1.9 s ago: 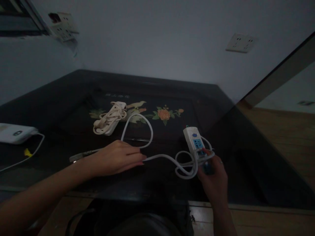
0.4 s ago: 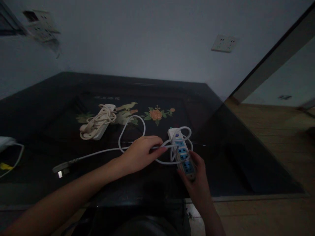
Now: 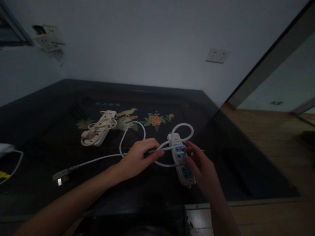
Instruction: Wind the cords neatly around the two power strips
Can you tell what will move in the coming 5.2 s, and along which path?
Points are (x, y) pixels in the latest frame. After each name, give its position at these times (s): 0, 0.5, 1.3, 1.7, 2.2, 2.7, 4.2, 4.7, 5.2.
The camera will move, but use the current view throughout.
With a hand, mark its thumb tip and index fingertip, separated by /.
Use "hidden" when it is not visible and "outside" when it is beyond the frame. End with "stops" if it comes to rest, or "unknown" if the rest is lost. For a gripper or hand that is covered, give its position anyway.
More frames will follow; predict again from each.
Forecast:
white power strip with blue sockets and cord: (182, 160) (181, 161) (180, 162) (181, 164) (179, 166) (182, 165) (182, 158) (188, 166) (190, 171)
left hand: (163, 151)/(159, 157) (151, 142)/(154, 147) (137, 163)/(140, 165) (151, 185)/(152, 185) (141, 139)/(146, 137) (160, 120)/(159, 126) (150, 96)/(148, 93) unknown
right hand: (185, 156)/(184, 145) (200, 147)/(191, 147) (206, 108)/(204, 109) (188, 95)/(191, 94) (194, 81)/(182, 89) (198, 66)/(203, 32) unknown

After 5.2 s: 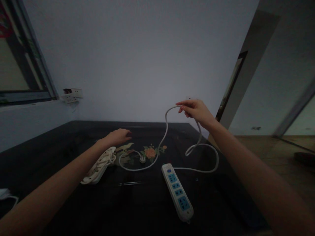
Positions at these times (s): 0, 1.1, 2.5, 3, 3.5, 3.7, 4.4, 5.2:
left hand: (135, 138)/(135, 135) (146, 137)/(145, 142) (168, 144)/(166, 146) (151, 119)/(150, 119) (149, 116)/(148, 116) (147, 113)/(145, 113) (149, 126)/(148, 126) (157, 134)/(162, 129)
right hand: (180, 108)/(175, 106) (182, 152)/(181, 156) (184, 128)/(181, 129) (192, 133)/(191, 135) (201, 138)/(198, 141) (206, 140)/(203, 144) (184, 147)/(184, 146) (151, 141)/(147, 138)

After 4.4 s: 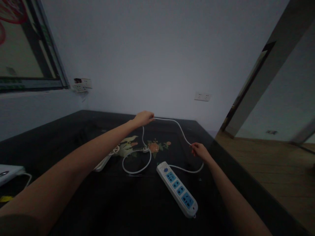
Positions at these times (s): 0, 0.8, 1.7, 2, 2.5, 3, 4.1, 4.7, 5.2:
left hand: (154, 120)/(153, 120) (162, 129)/(167, 124) (148, 123)/(150, 128) (153, 121)/(151, 126) (133, 114)/(132, 117) (141, 119)/(139, 123) (141, 159)/(143, 154) (153, 171)/(151, 165) (143, 164)/(147, 156)
right hand: (189, 145)/(189, 144) (155, 135)/(152, 133) (151, 127)/(150, 128) (156, 125)/(155, 125) (181, 108)/(178, 112) (174, 111)/(172, 115) (172, 120)/(170, 120) (164, 130)/(164, 127) (158, 133)/(158, 131)

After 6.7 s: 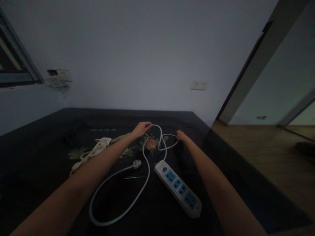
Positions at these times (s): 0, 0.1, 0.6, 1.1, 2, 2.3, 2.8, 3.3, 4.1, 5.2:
white power strip with blue sockets and cord: (178, 187) (178, 188) (178, 189) (176, 188) (173, 188) (159, 166) (132, 156) (128, 150) (128, 126) (106, 163)
left hand: (151, 126)/(152, 128) (151, 128)/(151, 128) (148, 134)/(147, 131) (154, 137)/(153, 132) (144, 153)/(151, 142) (162, 167)/(163, 157) (132, 160)/(144, 134) (130, 153)/(139, 134) (126, 138)/(125, 122) (110, 146)/(136, 144)
right hand: (172, 132)/(172, 131) (175, 130)/(175, 129) (202, 136)/(199, 142) (193, 157)/(190, 152) (164, 182)/(158, 160) (156, 154)/(169, 134) (160, 119)/(152, 121) (173, 120)/(174, 119) (161, 129)/(164, 143) (168, 125)/(168, 127)

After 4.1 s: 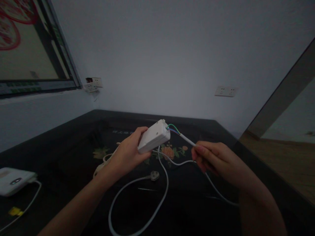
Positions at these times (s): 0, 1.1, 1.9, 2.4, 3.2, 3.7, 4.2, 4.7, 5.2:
white power strip with blue sockets and cord: (154, 137) (133, 182) (151, 183) (161, 189) (162, 158) (162, 160) (157, 155) (163, 167) (158, 157)
left hand: (149, 149)/(149, 131) (140, 165)/(163, 160) (158, 171)/(166, 169) (154, 203)/(182, 160) (166, 153)/(165, 136) (164, 148)/(167, 139) (156, 140)/(162, 138) (162, 146)/(166, 150) (153, 141)/(158, 141)
right hand: (193, 147)/(196, 164) (204, 143)/(203, 145) (204, 141)/(202, 140) (217, 131)/(215, 132) (176, 152)/(171, 137) (168, 157)/(162, 140) (161, 163)/(153, 146) (164, 165)/(161, 146) (153, 166)/(162, 135)

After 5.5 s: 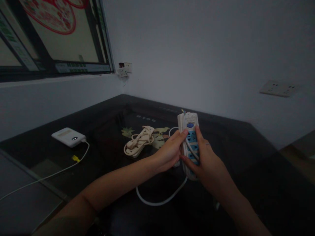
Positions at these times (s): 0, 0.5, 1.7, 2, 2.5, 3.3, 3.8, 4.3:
white power strip with blue sockets and cord: (190, 146) (192, 146) (207, 142) (204, 136) (191, 129) (186, 123) (183, 118) (227, 176)
left hand: (189, 130)/(192, 131) (190, 131)/(195, 129) (206, 149)/(203, 136) (203, 142)/(197, 125) (194, 128)/(193, 127) (188, 125)/(187, 123) (184, 118)/(186, 117) (212, 188)/(218, 176)
right hand: (184, 153)/(197, 125) (190, 147)/(197, 125) (250, 140)/(240, 130) (231, 145)/(220, 130) (202, 155)/(190, 135) (193, 154)/(183, 136) (215, 144)/(220, 155) (219, 162)/(219, 164)

